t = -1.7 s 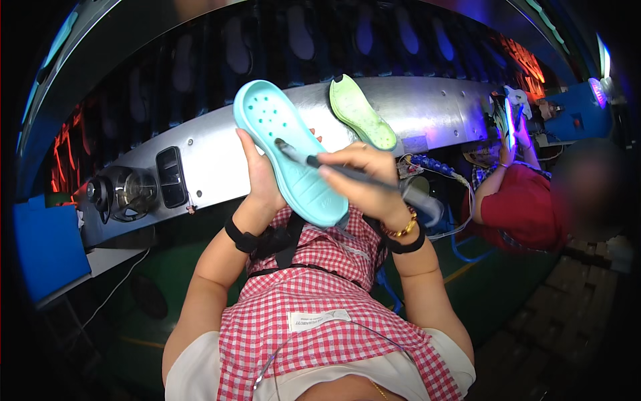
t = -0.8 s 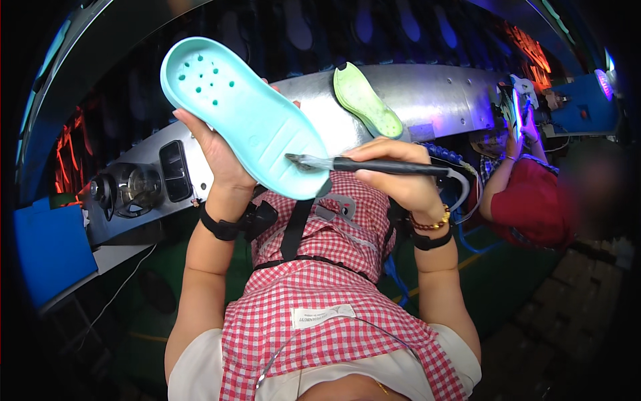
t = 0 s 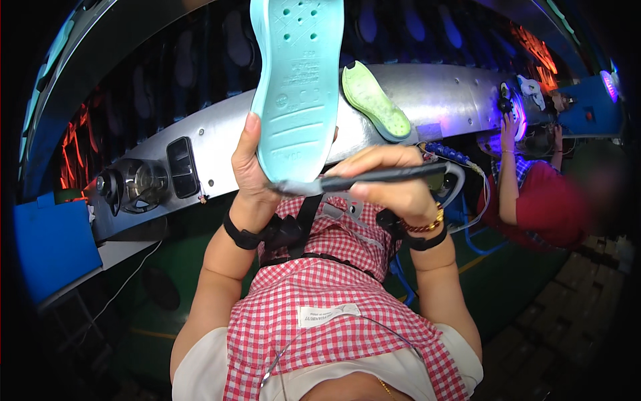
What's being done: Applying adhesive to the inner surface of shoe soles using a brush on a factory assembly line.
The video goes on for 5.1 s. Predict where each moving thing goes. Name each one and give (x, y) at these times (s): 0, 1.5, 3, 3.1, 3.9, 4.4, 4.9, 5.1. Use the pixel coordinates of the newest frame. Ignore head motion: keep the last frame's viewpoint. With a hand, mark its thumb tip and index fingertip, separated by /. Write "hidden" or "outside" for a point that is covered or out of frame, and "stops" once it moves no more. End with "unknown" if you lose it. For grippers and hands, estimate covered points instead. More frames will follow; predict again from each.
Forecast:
black-handled glue brush: (356, 180) (385, 135) (418, 141) (419, 137) (420, 136) (373, 136) (335, 104) (316, 135)
turquoise shoe sole: (297, 85) (334, 133) hidden hidden hidden hidden hidden hidden
turquoise shoe sole: hidden hidden hidden hidden outside (266, 153) (298, 151) (296, 143)
left hand: (242, 112)/(297, 90) (295, 126)/(325, 132) unknown
right hand: (354, 191)/(341, 172) (383, 139)/(374, 126) (419, 139)/(410, 128) (420, 136)/(410, 126) (417, 135)/(414, 124) (374, 143)/(369, 126) (329, 106)/(325, 97) (303, 138)/(300, 124)

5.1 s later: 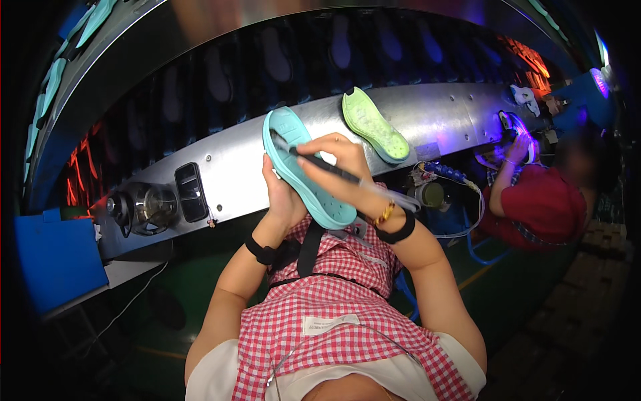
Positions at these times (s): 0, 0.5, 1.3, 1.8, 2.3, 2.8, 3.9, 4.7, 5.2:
black-handled glue brush: (322, 164) (350, 182) (360, 213) (362, 191) (372, 229) (378, 220) (368, 211) (347, 195) (358, 202)
turquoise shoe sole: (303, 170) (310, 167) (247, 145) (259, 128) (351, 165) (328, 187) (282, 172) (279, 125) (278, 125)
left hand: (258, 156)/(301, 143) (260, 150)/(315, 136) (192, 165)/(257, 113) (212, 154)/(275, 114) (309, 165)/(336, 165) (288, 174)/(312, 180) (222, 157)/(278, 131) (223, 162)/(277, 127) (229, 154)/(287, 126)
right hand: (311, 167)/(308, 154) (339, 194)/(330, 180) (358, 224)/(351, 212) (366, 198)/(357, 183) (370, 244)/(358, 235) (385, 231)/(375, 224) (350, 216)/(345, 201) (349, 206)/(340, 189) (347, 221)/(337, 205)

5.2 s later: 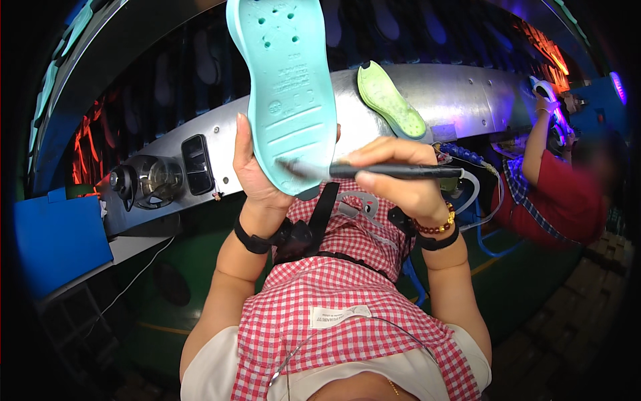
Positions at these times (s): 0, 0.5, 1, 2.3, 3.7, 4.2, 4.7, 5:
black-handled glue brush: (371, 170) (364, 189) (385, 186) (415, 125) (370, 53) (371, 81) (419, 112) (414, 114)
turquoise shoe sole: (288, 92) (295, 78) (348, 123) hidden hidden hidden hidden hidden
left hand: (233, 117)/(296, 89) (235, 96)/(292, 77) (303, 106)/(331, 114) unknown
right hand: (358, 191)/(348, 172) (358, 208)/(348, 194) (385, 199)/(369, 192) (421, 129)/(413, 116) (373, 54)/(360, 50) (372, 78)/(362, 77) (419, 113)/(410, 108) (418, 115)/(410, 108)

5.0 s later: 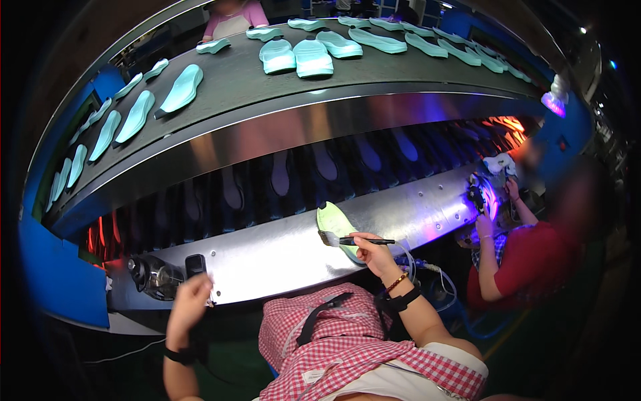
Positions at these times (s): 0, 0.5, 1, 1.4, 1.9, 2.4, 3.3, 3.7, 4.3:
black-handled glue brush: (356, 241) (363, 238) (364, 235) (368, 233) (360, 232) (349, 224) (308, 265) (300, 244) (314, 261)
turquoise shoe sole: (277, 56) (277, 56) (263, 48) (325, 36) (250, 115) (254, 268) (269, 245) (285, 252) (257, 239)
turquoise shoe sole: (312, 58) (312, 58) (305, 49) (362, 46) (362, 52) (362, 52) hidden hidden hidden
turquoise shoe sole: (340, 44) (340, 44) (340, 44) (391, 42) (387, 48) (387, 48) hidden hidden hidden
turquoise shoe sole: (378, 41) (378, 41) (378, 41) (411, 38) (403, 36) hidden hidden hidden hidden
left hand: (208, 286)/(212, 285) (287, 71)/(274, 56) (316, 64)/(290, 60) (357, 60)/(344, 56) (189, 128)/(196, 115) (243, 256)/(269, 259) (237, 243)/(271, 229) (247, 242)/(284, 228) (218, 245)/(255, 219)
right hand: (357, 241)/(353, 236) (366, 237)/(359, 233) (367, 235)/(360, 232) (371, 232)/(365, 228) (357, 234)/(356, 229) (350, 225)/(347, 218) (297, 271)/(292, 262) (290, 253)/(285, 244) (308, 274)/(299, 264)

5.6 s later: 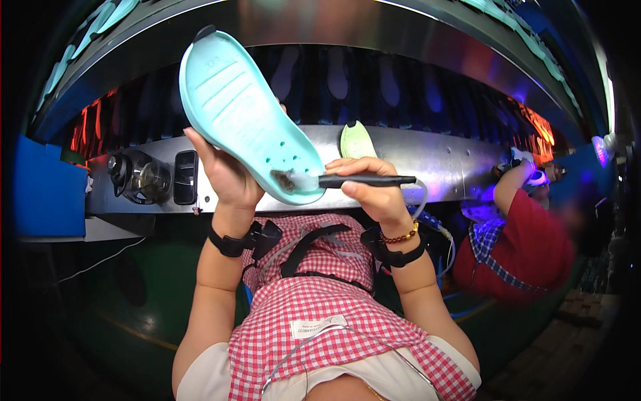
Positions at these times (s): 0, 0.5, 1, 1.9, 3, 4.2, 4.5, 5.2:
black-handled glue brush: (346, 181) (341, 211) (357, 210) (352, 193) (351, 193) (352, 219) (370, 230) (348, 189)
turquoise shoe sole: (248, 118) (330, 136) (316, 177) (292, 178) (247, 148) (335, 167) (321, 187) (319, 170)
left hand: (184, 142)/(244, 97) (271, 142)/(306, 140) (273, 163)/(297, 172) (245, 145)/(298, 134) (187, 135)/(247, 103) (296, 154)/(318, 160) (299, 165)/(313, 172) (285, 160)/(310, 164)
right hand: (344, 188)/(338, 173) (340, 226)/(329, 211) (357, 224)/(346, 216) (346, 201)/(342, 188) (353, 198)/(346, 183) (350, 233)/(340, 225) (364, 235)/(355, 231) (345, 198)/(335, 189)

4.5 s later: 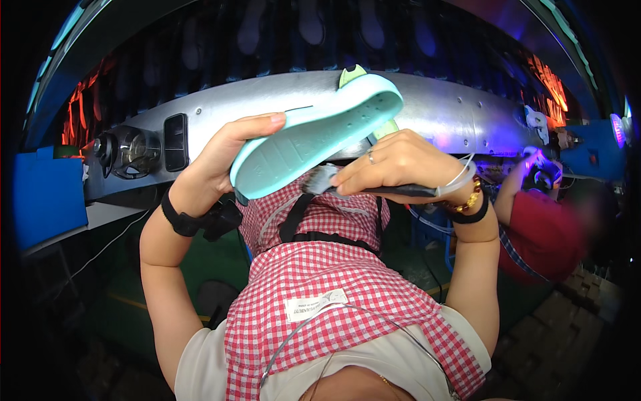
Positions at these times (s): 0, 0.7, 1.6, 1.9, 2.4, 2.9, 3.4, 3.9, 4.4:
black-handled glue brush: (371, 186) (343, 137) (391, 130) (401, 103) (394, 115) (398, 118) (393, 107) (359, 106) (341, 88)
turquoise shoe sole: (316, 137) (314, 119) (268, 71) hidden outside stops
turquoise shoe sole: hidden hidden hidden hidden hidden hidden outside (298, 103) (303, 114)
left hand: (282, 113)/(302, 120) (267, 109)/(300, 112) (195, 91)/(234, 78) unknown
right hand: (364, 192)/(353, 188) (340, 148)/(327, 138) (411, 132)/(398, 119) (417, 105)/(406, 94) (401, 117)/(392, 105) (400, 121)/(397, 111) (398, 109)/(396, 101) (367, 110)/(362, 98) (341, 89)/(338, 81)

